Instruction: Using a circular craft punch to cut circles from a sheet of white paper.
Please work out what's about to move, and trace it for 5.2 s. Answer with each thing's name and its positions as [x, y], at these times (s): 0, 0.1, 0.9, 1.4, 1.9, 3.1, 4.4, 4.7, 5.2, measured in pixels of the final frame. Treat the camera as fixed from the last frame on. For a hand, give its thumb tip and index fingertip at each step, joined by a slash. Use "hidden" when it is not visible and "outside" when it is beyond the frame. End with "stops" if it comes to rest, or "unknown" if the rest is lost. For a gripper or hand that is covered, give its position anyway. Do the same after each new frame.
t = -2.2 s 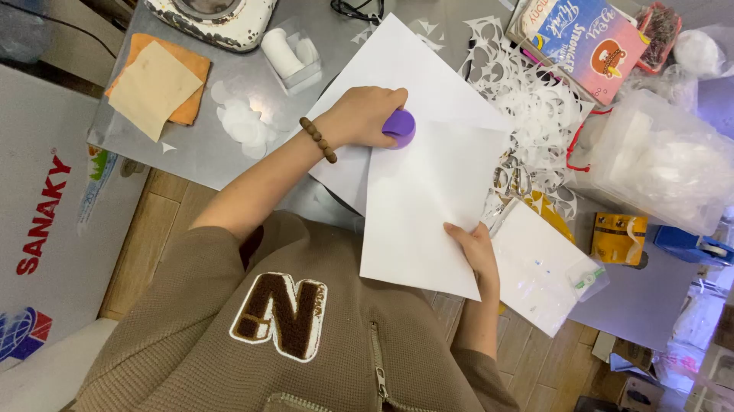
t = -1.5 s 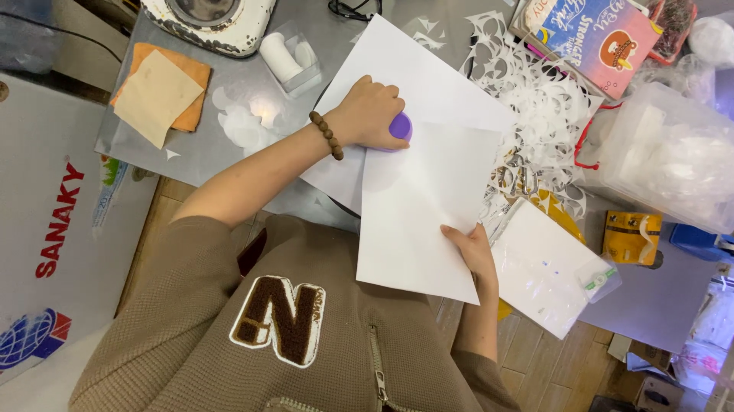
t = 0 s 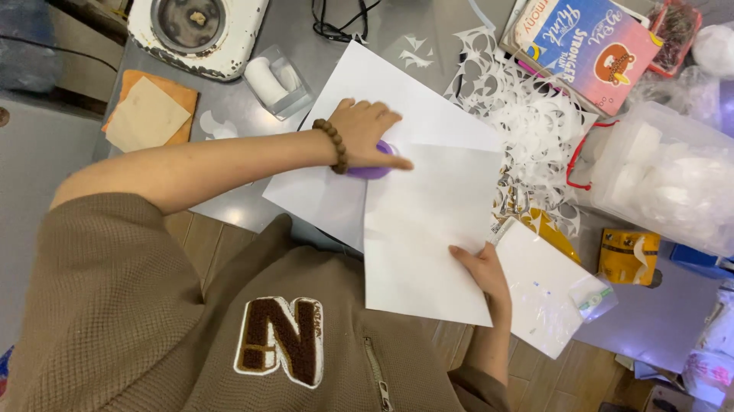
white paper sheet: [431, 232] [455, 230] [467, 219] [515, 170] [503, 182] [497, 177] [457, 144] stops
left hand: [407, 169]/[393, 120] [427, 145]/[416, 87] [461, 162]/[475, 134] [436, 148]/[438, 123] [398, 109]/[389, 103] [397, 117]/[386, 123] [395, 116]/[384, 120] [384, 104]/[383, 108] [384, 104]/[382, 110]
right hand: [452, 249]/[451, 242] [476, 251]/[475, 243] [495, 236]/[496, 211] [464, 270]/[469, 214] [483, 215]/[488, 205] [473, 209]/[477, 205] [441, 181]/[448, 176] [440, 185]/[443, 181] [441, 183]/[449, 182]

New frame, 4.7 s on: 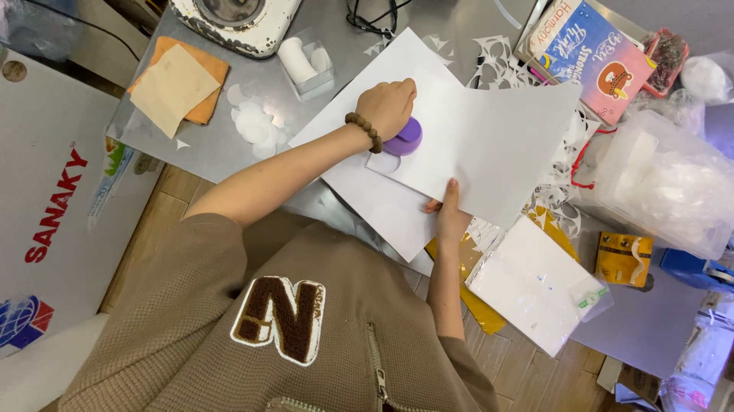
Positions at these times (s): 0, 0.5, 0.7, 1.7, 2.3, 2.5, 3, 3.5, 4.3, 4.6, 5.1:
white paper sheet: [476, 147] [473, 145] [476, 147] [475, 153] [469, 155] [462, 170] [446, 171] [454, 179] [442, 171] [439, 175] [424, 179]
purple circle craft punch: [399, 134] [397, 130] [398, 131] [395, 130] [388, 135] [384, 145] [376, 153] [358, 137] [327, 130] [329, 131] [324, 134]
left hand: [410, 93]/[407, 97] [409, 94]/[406, 100] [409, 94]/[406, 101] [427, 103]/[411, 102] [416, 120]/[409, 102] [405, 126]/[407, 110] [376, 132]/[389, 113] [392, 119]/[391, 86] [383, 113]/[381, 88] [378, 114]/[379, 92] [357, 119]/[370, 95]
right hand: [453, 179]/[454, 177] [453, 177]/[459, 179] [455, 176]/[461, 178] [451, 179]/[458, 177] [448, 185]/[446, 188] [441, 197]/[440, 198] [434, 201]/[431, 202] [438, 207]/[438, 210] [423, 201]/[425, 205] [420, 202]/[423, 203] [418, 208]/[418, 207]

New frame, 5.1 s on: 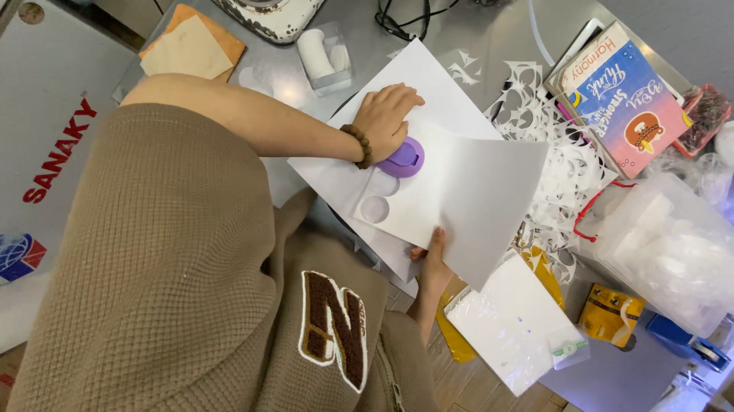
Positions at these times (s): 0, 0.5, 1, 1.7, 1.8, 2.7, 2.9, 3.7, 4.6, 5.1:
white paper sheet: [451, 200] [469, 217] [470, 221] [463, 220] [461, 222] [465, 228] [465, 226] [449, 213] [456, 217] [456, 221]
purple circle craft punch: [399, 154] [411, 152] stops
left hand: [400, 127]/[420, 106] [440, 123]/[439, 90] [443, 119]/[438, 89] [436, 118]/[433, 91] [433, 119]/[433, 92] [436, 130]/[413, 142] [438, 131]/[407, 139] [440, 130]/[407, 130] [441, 131]/[410, 132] [436, 135]/[408, 137]
right hand: [439, 229]/[437, 226] [450, 243]/[453, 239] [447, 246]/[445, 244] [439, 242]/[447, 239] [438, 243]/[444, 241] [439, 247]/[442, 245] [440, 247]/[444, 246] [444, 247]/[439, 243] [436, 247]/[436, 243] [432, 251]/[435, 247]

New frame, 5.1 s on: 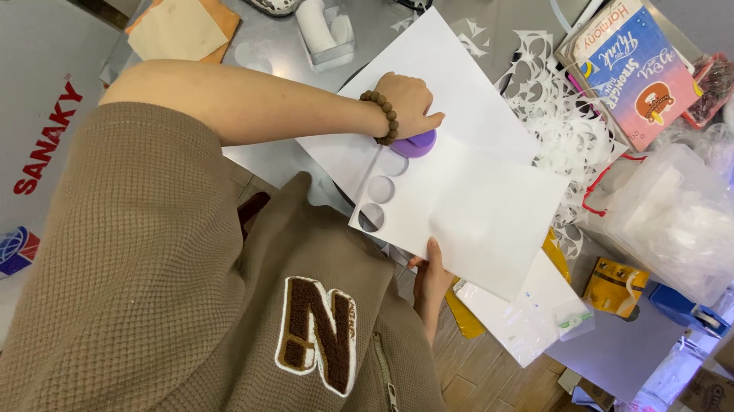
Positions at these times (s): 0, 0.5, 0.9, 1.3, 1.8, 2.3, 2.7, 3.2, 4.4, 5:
white paper sheet: [459, 207] [460, 214] [464, 218] [470, 208] [558, 259] [584, 188] [509, 200] [513, 167] [484, 229] [502, 232]
purple circle craft punch: [412, 137] [410, 140] [405, 142] [411, 139] [423, 151] stops
left hand: [437, 117]/[408, 119] [435, 120]/[412, 122] [419, 109]/[406, 119] [436, 113]/[419, 117] [501, 127]/[511, 100] [506, 188]/[508, 166] [440, 185]/[441, 162] [443, 177]/[447, 162] [435, 218]/[444, 195] [427, 191]/[422, 179]
right hand: [434, 239]/[436, 234] [433, 242]/[440, 235] [434, 245]/[439, 237] [444, 238]/[443, 235] [522, 285]/[533, 272] [538, 242]/[551, 223] [488, 222]/[512, 206] [541, 265]/[581, 229] [515, 274]/[522, 268] [506, 242]/[522, 228]

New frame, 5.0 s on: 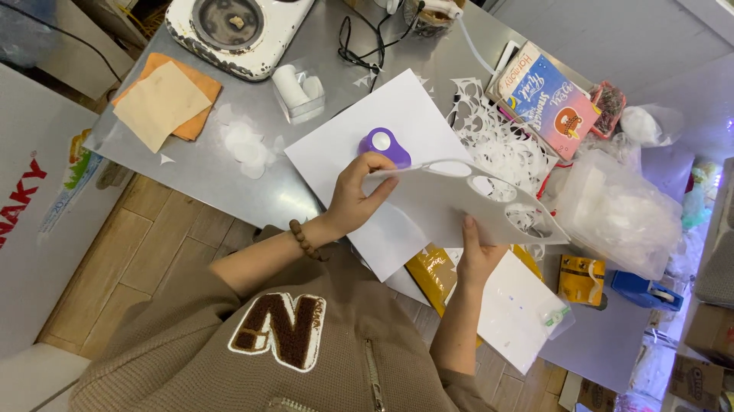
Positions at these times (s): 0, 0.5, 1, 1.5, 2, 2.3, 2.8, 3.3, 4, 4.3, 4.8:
white paper sheet: [461, 206] [453, 203] [459, 222] [462, 194] [432, 221] [431, 235] [422, 229] [411, 208] [405, 218] [389, 233] [400, 220]
purple circle craft punch: [385, 148] [385, 148] [385, 148] [385, 148] [385, 148] [402, 157] [406, 152] [407, 152] [402, 157] [386, 168] [400, 152]
left hand: [395, 180]/[390, 170] [390, 187]/[378, 167] [393, 193]/[388, 184] [397, 179]/[397, 158] [407, 188]/[403, 173] [413, 157]/[415, 138] [420, 163]/[412, 143] [399, 176]/[412, 143] [401, 179]/[411, 147] [387, 189]/[396, 161] [401, 189]/[432, 127]
right hand: [468, 219]/[478, 206] [461, 227]/[481, 211] [465, 237]/[487, 223] [449, 229]/[464, 220] [451, 240]/[460, 232] [447, 251]/[454, 245] [442, 245]/[447, 237] [430, 223]/[434, 215] [424, 233]/[427, 226] [411, 244]/[414, 240] [422, 232]/[425, 224]

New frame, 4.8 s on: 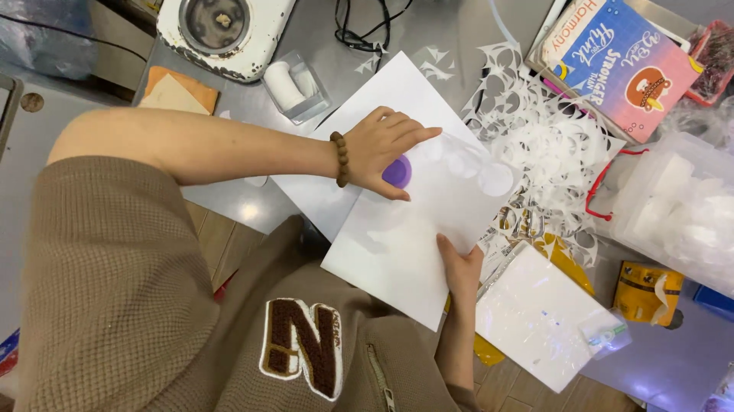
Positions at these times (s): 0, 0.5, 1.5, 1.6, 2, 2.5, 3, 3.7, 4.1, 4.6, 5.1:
white paper sheet: [417, 223] [431, 196] [424, 199] [422, 202] [415, 199] [436, 185] [434, 181] [426, 180] [433, 184] [458, 160] [450, 152]
left hand: [405, 201]/[437, 128] [402, 198]/[428, 123] [395, 191]/[423, 140] [392, 190]/[421, 142] [389, 188]/[416, 137] [399, 197]/[429, 130] [395, 200]/[420, 141] [387, 192]/[418, 150] [399, 196]/[430, 134] [394, 196]/[425, 140] [392, 195]/[420, 143]
right hand: [441, 237]/[447, 226] [455, 213]/[459, 204] [445, 215]/[448, 207] [444, 215]/[446, 208] [441, 213]/[444, 208] [455, 208]/[460, 199] [454, 203]/[457, 195] [452, 202]/[452, 197] [456, 203]/[459, 197] [468, 191]/[471, 185] [467, 178]/[470, 173]

